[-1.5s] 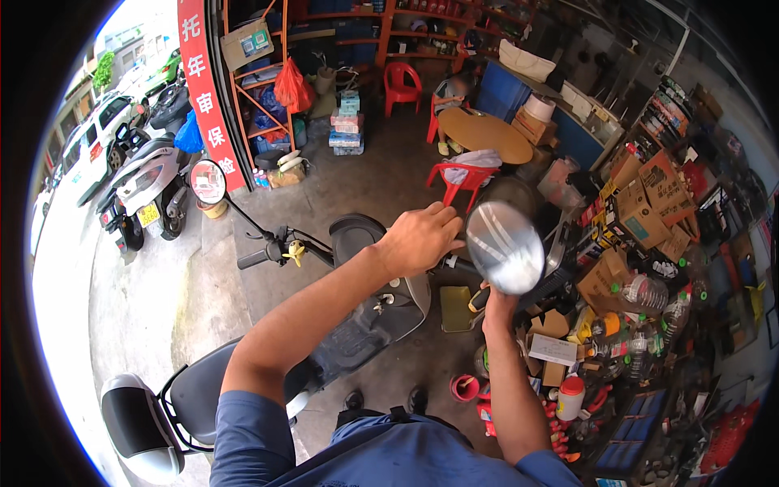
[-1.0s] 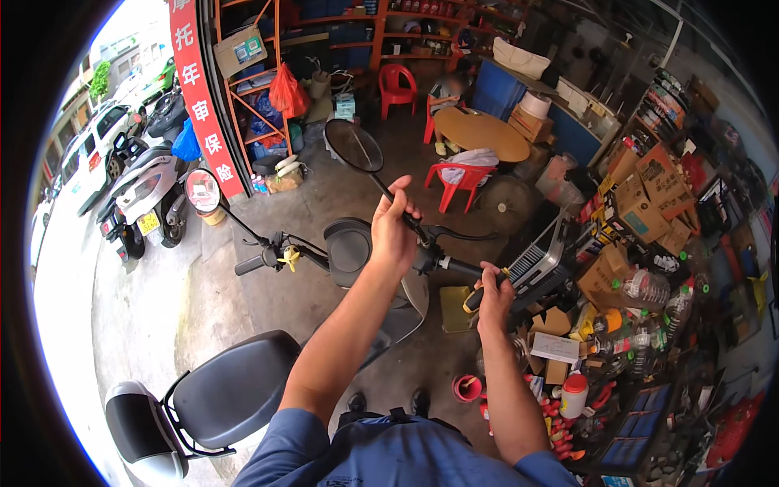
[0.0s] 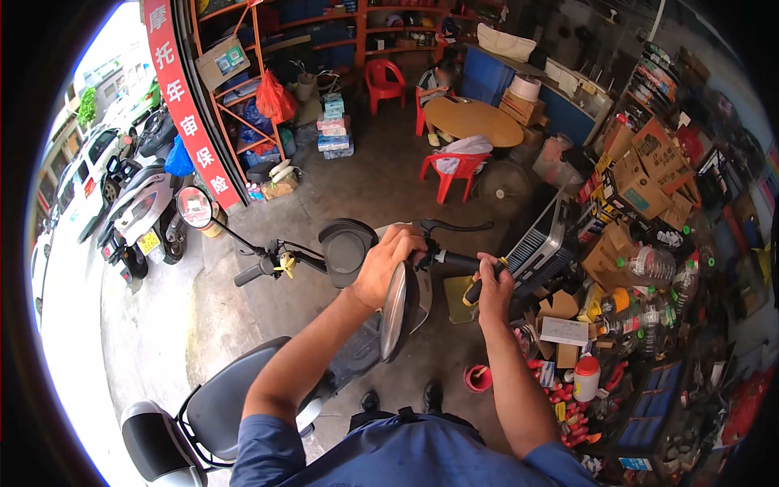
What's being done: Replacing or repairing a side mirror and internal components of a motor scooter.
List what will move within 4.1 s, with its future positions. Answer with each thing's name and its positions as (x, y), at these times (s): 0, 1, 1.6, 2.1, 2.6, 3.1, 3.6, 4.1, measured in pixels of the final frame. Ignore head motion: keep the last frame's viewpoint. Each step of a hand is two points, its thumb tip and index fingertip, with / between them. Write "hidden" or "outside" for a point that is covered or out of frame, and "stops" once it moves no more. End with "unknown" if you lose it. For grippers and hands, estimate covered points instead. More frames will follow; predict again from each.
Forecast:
round black side mirror with stem: (393, 307) (312, 253) (462, 163) (331, 237) (360, 358) (357, 338) (348, 331) (348, 331)
long screwdriver with black and yellow handle: (500, 265) (499, 264) (500, 264) (502, 265) (522, 286) (546, 277) (522, 284) (519, 285)
silver open-end wrench: (475, 313) (472, 312) (473, 314) (474, 312) (507, 293) (513, 313) (495, 309) hidden
left hand: (416, 251)/(419, 240) (395, 229)/(394, 223) (436, 234)/(424, 229) (359, 287)/(369, 301) (364, 382)/(365, 389) (353, 365)/(350, 362) (371, 358)/(371, 354) (377, 268)/(373, 255)
right hand: (485, 261)/(478, 258) (484, 260)/(477, 257) (486, 260)/(478, 257) (488, 262)/(480, 258) (524, 262)/(518, 257) (545, 266)/(541, 262) (521, 272)/(515, 270) (510, 280)/(500, 277)

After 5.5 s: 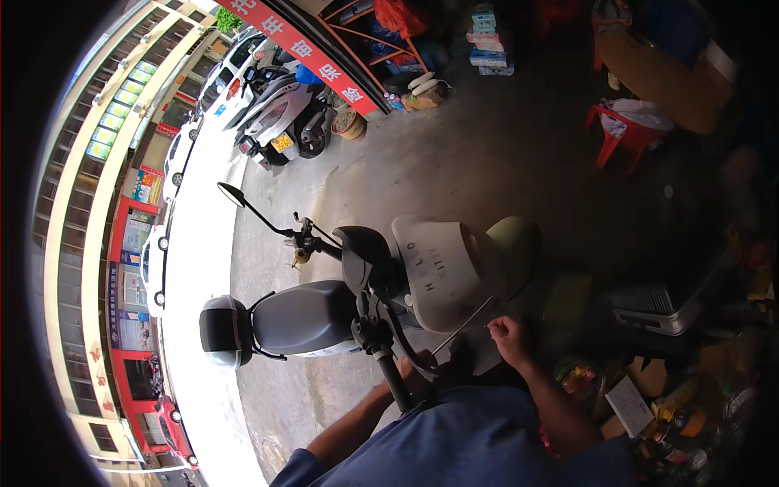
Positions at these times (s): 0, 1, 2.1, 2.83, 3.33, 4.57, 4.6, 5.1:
long screwdriver with black and yellow handle: (446, 342) (353, 356) (368, 286) (365, 283) (360, 281) (357, 271) stops
left hand: (427, 366)/(431, 366) (373, 369)/(384, 369) (394, 287)/(393, 291) (392, 288)/(385, 283) (374, 287)/(380, 277) (372, 279)/(383, 276) (371, 279)/(382, 276) (373, 285)/(383, 274)
right hand: (491, 327)/(492, 328) (377, 301)/(381, 303) (397, 269)/(405, 270) (398, 271)/(403, 270) (399, 269)/(400, 273) (399, 272)/(403, 273) stops

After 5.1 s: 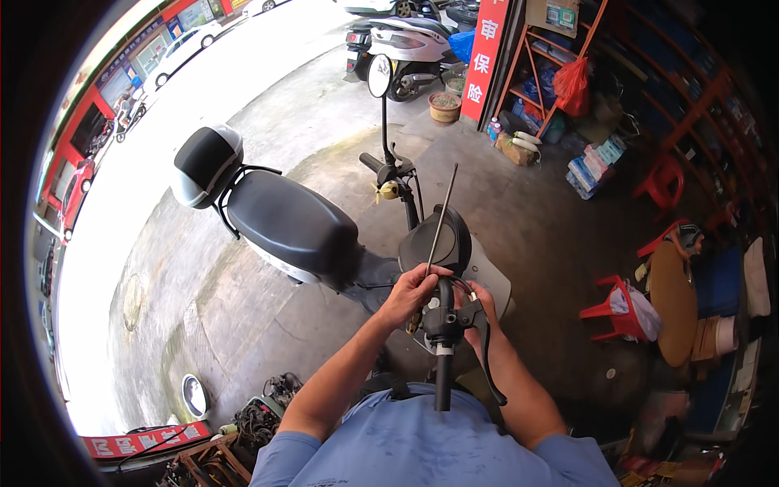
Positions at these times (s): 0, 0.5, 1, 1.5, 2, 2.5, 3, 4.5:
long screwdriver with black and yellow handle: (432, 253) (428, 248) (401, 262) (423, 252) (423, 254) (365, 348) (303, 440) (228, 433)
silver open-end wrench: (415, 321) (409, 317) (405, 353) (402, 382) (400, 406) (331, 403) (295, 437) (224, 425)
left hand: (438, 275)/(450, 274) (439, 274)/(446, 275) (431, 283)/(434, 280) (433, 283)/(438, 272) (423, 286)/(429, 287) (352, 359)/(337, 352) (290, 428)/(289, 423) (223, 423)/(222, 421)
right hand: (456, 283)/(456, 280) (457, 290)/(457, 288) (452, 287)/(449, 287) (471, 293)/(467, 295) (450, 402)/(445, 400) (373, 426)/(370, 423) (302, 465)/(308, 462) (201, 362)/(204, 358)

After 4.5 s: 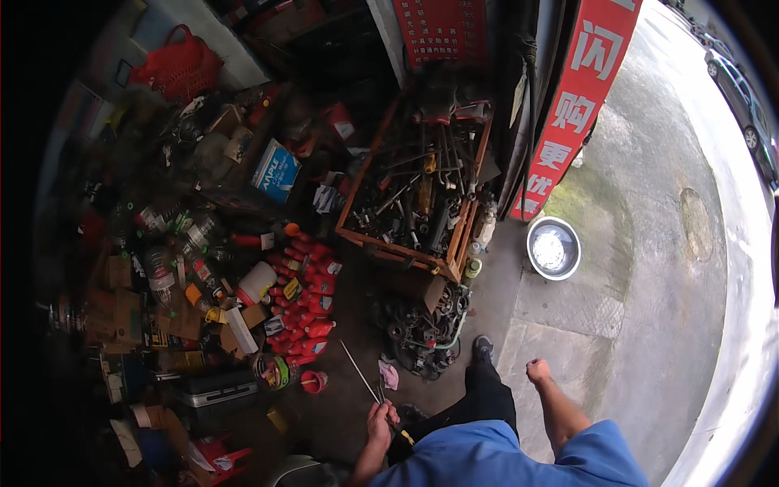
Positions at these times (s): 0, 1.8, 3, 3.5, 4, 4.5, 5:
long screwdriver with black and yellow handle: (374, 394) (448, 372) (441, 377) (434, 466) outside outside outside
silver open-end wrench: (383, 401) (457, 367) (452, 377) (436, 461) outside outside outside
red-handled pliers: hidden (381, 150) (351, 144) (419, 392) outside outside outside
left hand: (384, 405)/(387, 405) (469, 372)/(477, 371) (460, 375)/(463, 376) (446, 460)/(446, 455) outside outside outside
right hand: (527, 363)/(527, 366) (400, 169)/(395, 167) (371, 169)/(353, 165) (408, 390)/(412, 399) outside outside outside

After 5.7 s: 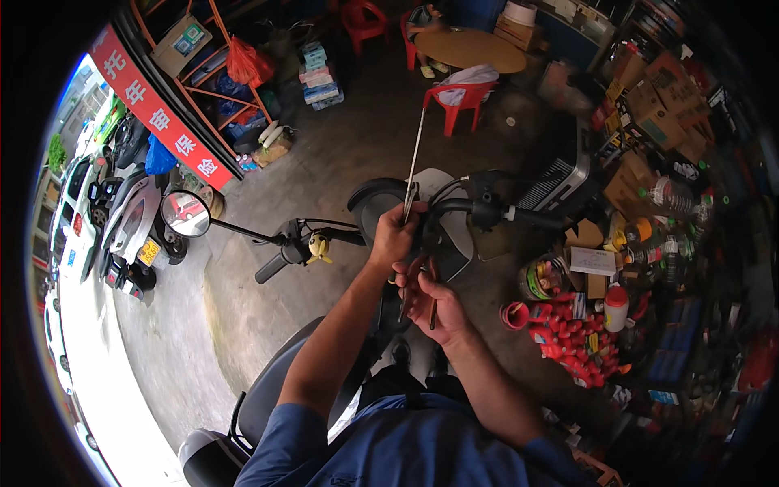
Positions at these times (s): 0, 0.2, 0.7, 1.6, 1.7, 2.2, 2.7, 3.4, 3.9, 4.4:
long screwdriver with black and yellow handle: (408, 201) (410, 202) (423, 196) (419, 198) (418, 196) (428, 197) (426, 192) (390, 213) (403, 375) (407, 424)
silver open-end wrench: (411, 202) (413, 203) (426, 202) (426, 207) (425, 205) (434, 210) (435, 205) (393, 227) (401, 385) (406, 425)
red-handled pliers: (421, 270) (418, 269) (412, 280) (398, 279) (411, 276) (401, 282) (378, 277) (460, 358) (437, 329) (394, 297)
left hand: (417, 215)/(424, 208) (420, 218)/(427, 209) (431, 219)/(425, 214) (444, 216)/(423, 219) (445, 217)/(423, 219) (444, 217)/(426, 218) (448, 213)/(428, 217) (415, 235)/(412, 233) (407, 387)/(410, 389) (414, 426)/(418, 428)
right hand: (425, 274)/(408, 264) (416, 270)/(402, 262) (444, 267)/(424, 275) (433, 257)/(419, 262) (450, 264)/(434, 273) (455, 269)/(439, 274) (431, 255)/(416, 259) (483, 340)/(469, 348) (444, 346)/(442, 353) (408, 311)/(406, 316)

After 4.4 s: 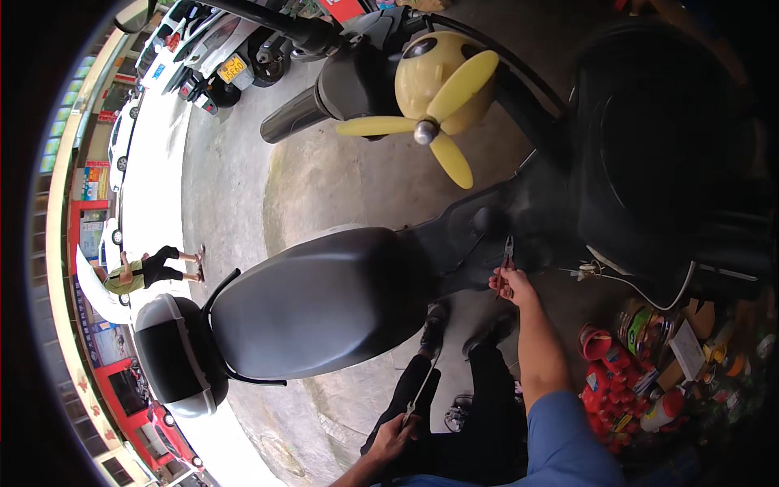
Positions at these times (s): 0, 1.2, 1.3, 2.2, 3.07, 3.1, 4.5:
long screwdriver with black and yellow handle: (409, 412) (420, 364) (419, 354) (483, 344) (519, 399) (520, 401) (536, 355)
silver open-end wrench: (407, 418) (412, 375) (415, 361) (427, 349) (479, 270) (467, 262) (467, 262)
left hand: (414, 421)/(417, 421) (422, 384)/(432, 381) (426, 372)/(437, 370) (431, 364)/(436, 360) (471, 285)/(472, 277) (480, 297)/(482, 290) (484, 386)/(487, 362)
right hand: (503, 268)/(497, 272) (465, 320)/(465, 321) (445, 357)/(439, 359) (480, 361)/(474, 365) (510, 419)/(501, 417) (512, 419)/(503, 416) (639, 293)/(633, 290)

